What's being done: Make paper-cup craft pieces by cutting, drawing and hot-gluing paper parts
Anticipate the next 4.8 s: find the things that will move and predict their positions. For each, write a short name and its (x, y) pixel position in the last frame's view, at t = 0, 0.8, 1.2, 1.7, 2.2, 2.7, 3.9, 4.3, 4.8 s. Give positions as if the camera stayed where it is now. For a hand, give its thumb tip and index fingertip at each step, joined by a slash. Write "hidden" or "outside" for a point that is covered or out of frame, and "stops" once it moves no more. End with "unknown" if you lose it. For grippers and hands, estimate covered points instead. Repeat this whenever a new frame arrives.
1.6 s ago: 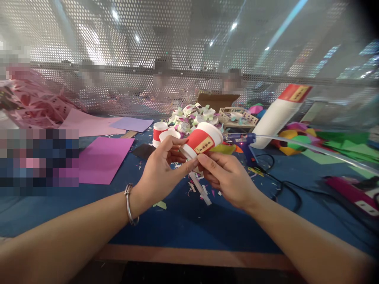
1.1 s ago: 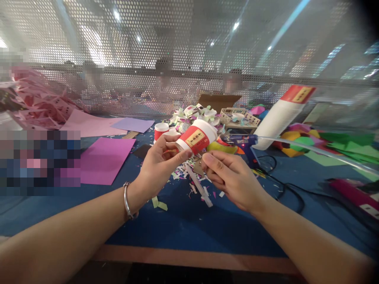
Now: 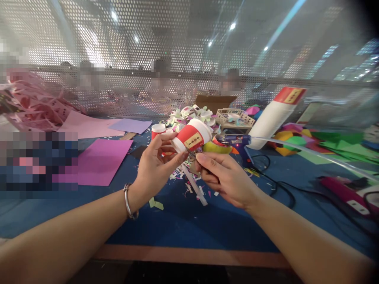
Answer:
red and white paper cup: (192, 137) (196, 144) (193, 143) (196, 143) (197, 143) (198, 142) (198, 143) (200, 137) (201, 137)
left hand: (189, 153)/(179, 136) (195, 165)/(181, 153) (187, 154)/(177, 148) (188, 156)/(177, 152) (190, 159)/(178, 154) (191, 160)/(179, 151) (193, 161)/(183, 151) (191, 159)/(177, 142) unknown

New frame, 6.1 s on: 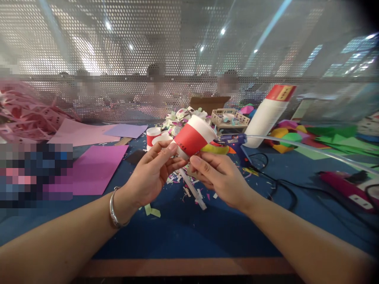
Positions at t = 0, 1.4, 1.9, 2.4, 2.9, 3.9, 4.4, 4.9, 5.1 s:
left hand: (177, 144)/(178, 144) (188, 159)/(177, 149) (187, 158)/(178, 151) (187, 156)/(181, 152) (186, 157)/(176, 154) (188, 162)/(177, 153) (188, 162)/(178, 152) (189, 162)/(177, 148) (186, 158)/(176, 150)

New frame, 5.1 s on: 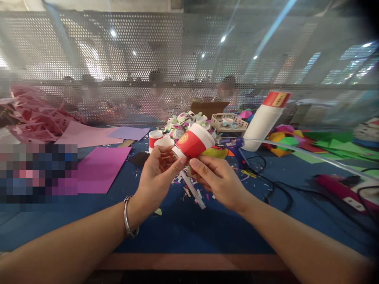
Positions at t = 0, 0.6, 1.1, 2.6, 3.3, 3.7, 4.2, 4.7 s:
red and white paper cup: (193, 143) (192, 145) (192, 142) (188, 153) stops
white paper cup base disc: hidden hidden hidden (183, 156) (184, 158) (175, 161) (174, 164) (177, 168)
small metal snips: hidden hidden hidden hidden hidden (209, 144) (200, 148) (200, 147)
left hand: (187, 158)/(177, 151) (188, 159)/(177, 157) (189, 159)/(176, 157) (188, 161)/(177, 150) (194, 166)/(180, 156) (173, 153)/(178, 151) (172, 155)/(180, 155) (177, 158)/(181, 155)
right hand: (192, 161)/(195, 177) (191, 161)/(196, 177) (191, 161)/(196, 176) (193, 160)/(195, 171) (194, 161)/(198, 174) (204, 146)/(208, 155) (197, 154)/(203, 157) (198, 154)/(202, 155)

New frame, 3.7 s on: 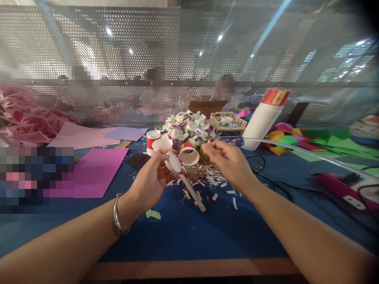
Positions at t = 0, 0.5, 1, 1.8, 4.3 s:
red and white paper cup: (188, 155) (188, 155) (188, 155) (182, 153) (267, 94)
white paper cup base disc: (174, 163) (171, 166) (176, 170) (188, 175) (185, 171)
small metal snips: (208, 145) (198, 149) (198, 147) hidden hidden
left hand: (171, 156)/(176, 152) (170, 157)/(178, 157) (175, 161)/(179, 157) (188, 169)/(195, 159) (185, 167)/(190, 158)
right hand: (203, 147)/(207, 156) (196, 155)/(202, 157) (197, 155)/(201, 156) (193, 162)/(192, 161) (256, 83)/(264, 89)

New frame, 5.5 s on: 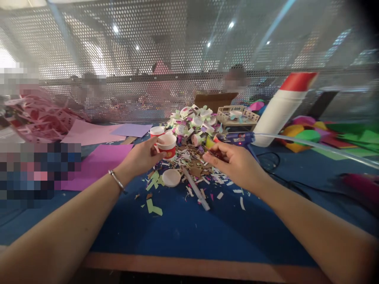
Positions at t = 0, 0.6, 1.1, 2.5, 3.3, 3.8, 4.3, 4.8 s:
red and white paper cup: (166, 145) (185, 168) (188, 158) (190, 143) (187, 140) (185, 141) (193, 146) (195, 146)
small metal snips: (211, 145) (207, 148) (214, 145) (197, 157) (194, 156) (193, 158) (198, 165) hidden
left hand: (167, 154)/(163, 148) (186, 155)/(180, 163) (197, 167)/(184, 152) (186, 152)/(179, 138) (188, 156)/(171, 146) (187, 159)/(172, 149) (193, 166)/(178, 153) (195, 162)/(179, 156)
right hand: (203, 156)/(209, 160) (199, 158)/(201, 154) (204, 152)/(208, 157) (196, 158)/(196, 169) (197, 156)/(204, 173) stops

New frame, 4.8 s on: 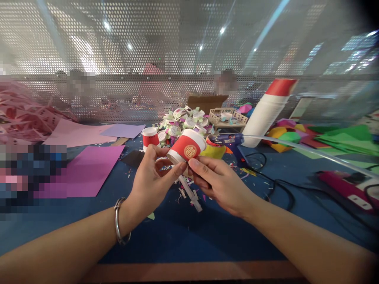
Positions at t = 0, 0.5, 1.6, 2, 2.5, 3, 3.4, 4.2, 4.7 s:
left hand: (187, 164)/(171, 158) (187, 165)/(170, 160) (186, 163)/(176, 153) (188, 164)/(178, 152) (188, 164)/(177, 152) (181, 159)/(175, 149) (181, 159)/(175, 152) (182, 163)/(174, 154) (180, 157)/(174, 148)
right hand: (189, 159)/(193, 175) (189, 161)/(198, 178) (191, 163)/(200, 181) (189, 162)/(198, 179) stops

